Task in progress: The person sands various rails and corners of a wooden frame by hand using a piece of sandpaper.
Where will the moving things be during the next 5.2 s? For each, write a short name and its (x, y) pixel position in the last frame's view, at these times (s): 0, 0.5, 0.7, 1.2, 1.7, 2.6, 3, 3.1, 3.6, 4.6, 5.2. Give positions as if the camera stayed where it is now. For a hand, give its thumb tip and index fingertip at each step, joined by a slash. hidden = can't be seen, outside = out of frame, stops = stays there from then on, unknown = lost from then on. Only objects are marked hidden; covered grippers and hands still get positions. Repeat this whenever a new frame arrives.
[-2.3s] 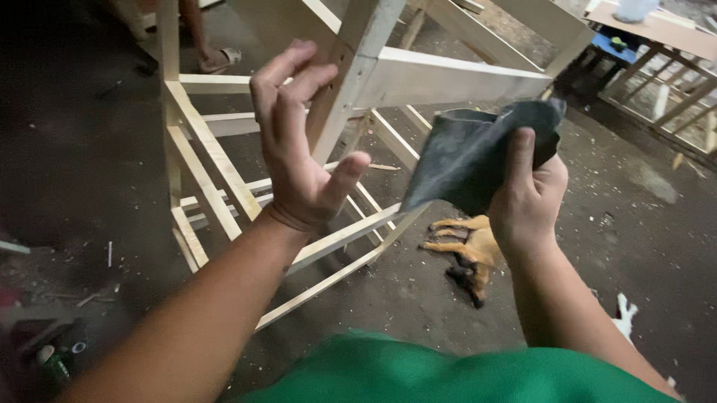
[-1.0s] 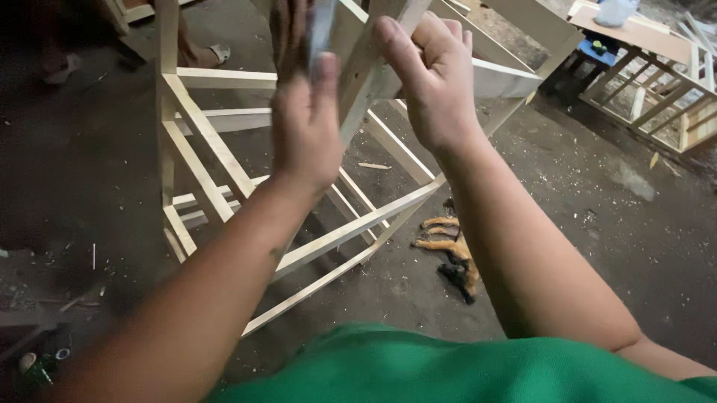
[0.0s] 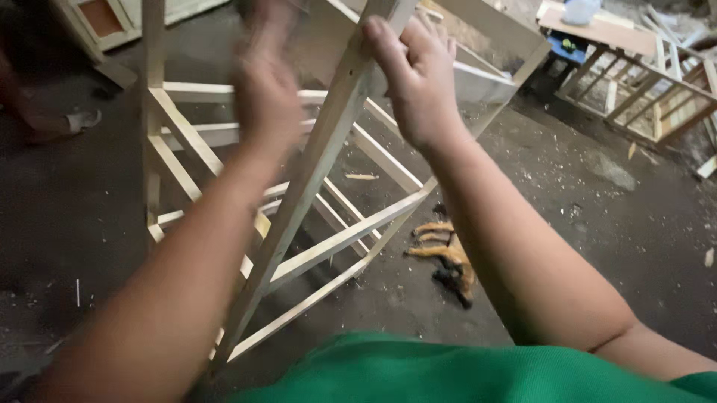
gray sandpaper sheet: (286, 17) (261, 9) (324, 49) (322, 53) (281, 54) (249, 38) (245, 41) (255, 31) (342, 29) (303, 24) (244, 39)
left hand: (272, 55)/(278, 8) (272, 35)/outside (321, 89)/(334, 38) (306, 70)/(313, 29) (287, 41)/outside outside outside outside (331, 74)/(341, 28) (304, 52)/(318, 8) (250, 51)/(250, 49)
right hand: (377, 33)/(376, 55) (397, 23)/(392, 56) (403, 21)/(395, 52) (411, 22)/(403, 57) (419, 20)/(410, 53) (420, 22)/(410, 50) (413, 27)/(405, 55) (411, 28)/(403, 54) (434, 11)/(421, 42) (422, 12)/(412, 40) (430, 12)/(414, 32)

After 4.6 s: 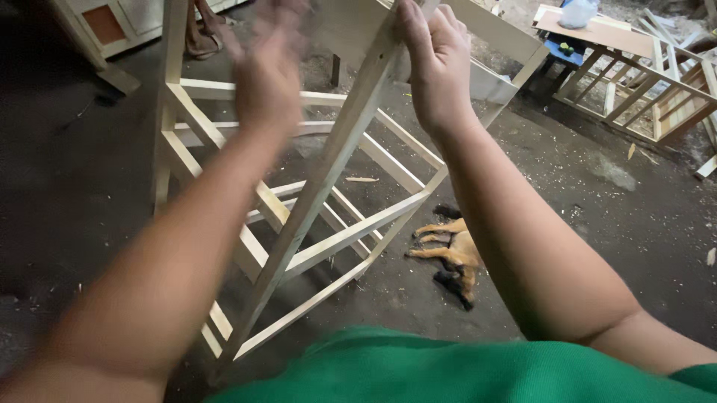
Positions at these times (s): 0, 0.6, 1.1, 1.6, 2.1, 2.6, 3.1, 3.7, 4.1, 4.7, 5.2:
gray sandpaper sheet: (289, 25) (230, 40) (323, 174) (294, 211) (335, 248) (389, 118) (412, 139) (340, 207) (351, 187) (376, 145) (385, 115)
left hand: (291, 53)/(305, 8) (237, 53)/(237, 50) (332, 196)/(335, 146) (317, 230)/(325, 188) (341, 253)/(361, 230) (376, 105)/(376, 86) (368, 94)/(368, 84) (369, 84)/(378, 89) (374, 86)/(376, 94) (374, 87)/(376, 99) (369, 88)/(370, 100)
right hand: (409, 13)/(401, 40) (418, 12)/(403, 32) (430, 5)/(410, 26) (428, 12)/(428, 37) (437, 8)/(433, 31) (440, 22)/(444, 8) (413, 143)/(417, 132) (358, 194)/(354, 152) (365, 185)/(365, 142) (378, 157)/(392, 113) (385, 127)/(411, 82)

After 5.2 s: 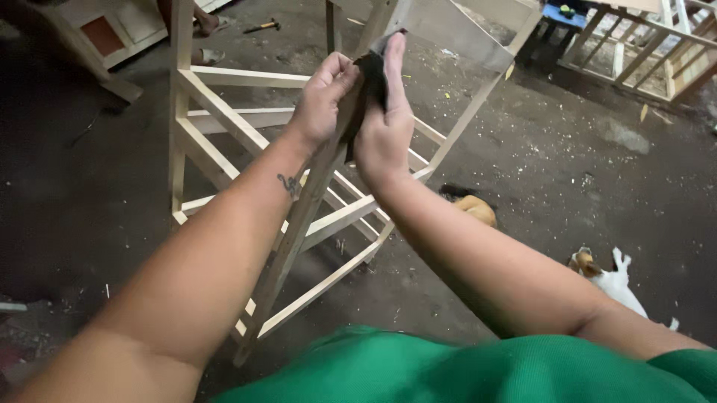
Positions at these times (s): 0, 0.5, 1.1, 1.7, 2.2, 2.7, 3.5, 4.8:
gray sandpaper sheet: (370, 90) (355, 100) (432, 157) (417, 41) (369, 58) (408, 91) (327, 116) (377, 113)
left hand: (354, 65)/(358, 77) (343, 70)/(349, 81) (349, 71)/(323, 58) (306, 80)/(304, 85) (284, 80)/(204, 34) (177, 100)/(82, 27) (202, 76)/(121, 22) (30, 203)/outside
right hand: (371, 102)/(391, 53) (356, 127)/(372, 75) (434, 146)/(429, 131) (415, 41)/(420, 4) (340, 54)/(331, 22) (390, 75)/(384, 78) (321, 97)/(319, 103) (371, 92)/(369, 101)

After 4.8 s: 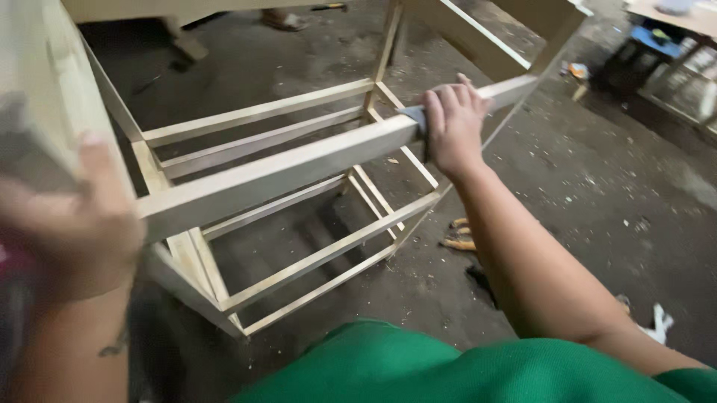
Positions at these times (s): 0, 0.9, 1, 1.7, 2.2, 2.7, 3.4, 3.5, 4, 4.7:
gray sandpaper sheet: (431, 119) (436, 123) (432, 124) (442, 123) (588, 155) (481, 145) (462, 199) (463, 201) (453, 158) (471, 124)
left hand: (86, 159)/(41, 126) (355, 153)/(336, 136) (393, 157)/(364, 150) (406, 158)/(388, 150) (409, 159)/(384, 155) (425, 147)/(409, 134) (429, 146)/(411, 137) (431, 143)/(412, 136) (435, 130)/(413, 127) (395, 153)/(381, 136)
right hand: (431, 96)/(425, 104) (414, 158)/(425, 104) (418, 157)/(426, 105) (443, 142)/(432, 105) (601, 139)/(590, 140) (492, 131)/(486, 125) (466, 187)/(458, 193) (471, 186)/(461, 191) (490, 134)/(461, 132) (488, 123)/(468, 109)

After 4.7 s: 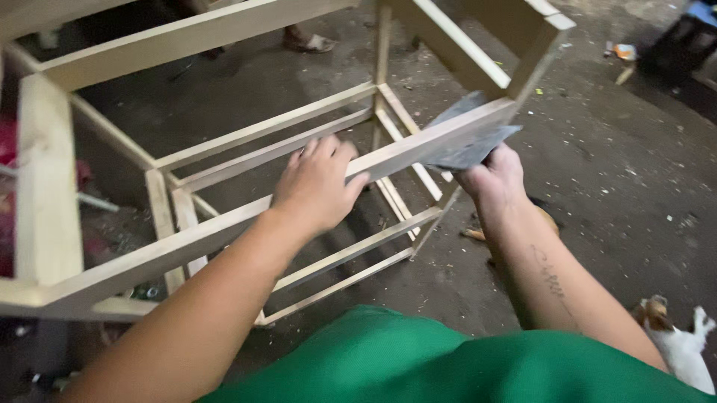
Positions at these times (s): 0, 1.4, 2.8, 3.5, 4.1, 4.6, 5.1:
gray sandpaper sheet: (468, 137) (438, 146) (360, 197) (367, 206) (289, 237) (258, 242) (265, 238)
left hand: (368, 177)/(355, 158) (353, 183)/(333, 181) (337, 224)/(354, 270) (335, 228)/(342, 215) (260, 271)/(268, 257) (237, 277)/(241, 260) (255, 281)/(257, 257)
right hand: (486, 136)/(465, 120) (459, 128)/(434, 127) (429, 154)/(383, 168) (384, 113)/(383, 124) (351, 132)/(369, 158) stops

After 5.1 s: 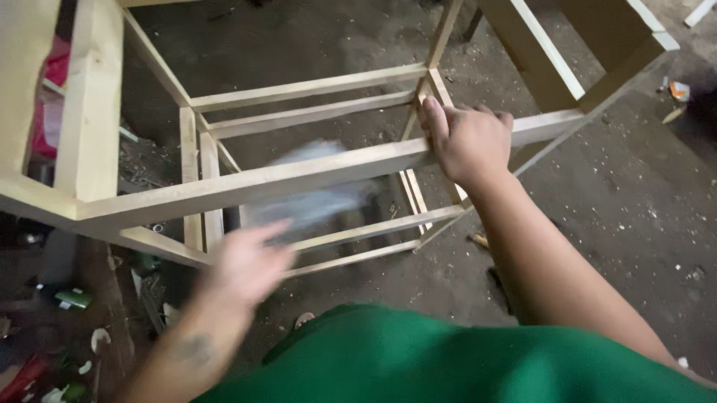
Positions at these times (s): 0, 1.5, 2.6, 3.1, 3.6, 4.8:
gray sandpaper sheet: (308, 193) (305, 198) (223, 199) (200, 198) (314, 181) outside
left hand: (291, 232)/(295, 209) (269, 228)/(282, 218) (213, 239)/(219, 225) (205, 235)/(205, 217) (281, 206)/(294, 179) (20, 178)/(19, 145)
right hand: (430, 106)/(433, 134) (335, 117)/(358, 126) (335, 116)/(356, 122) (330, 112)/(353, 123) (347, 86)/(345, 113) outside

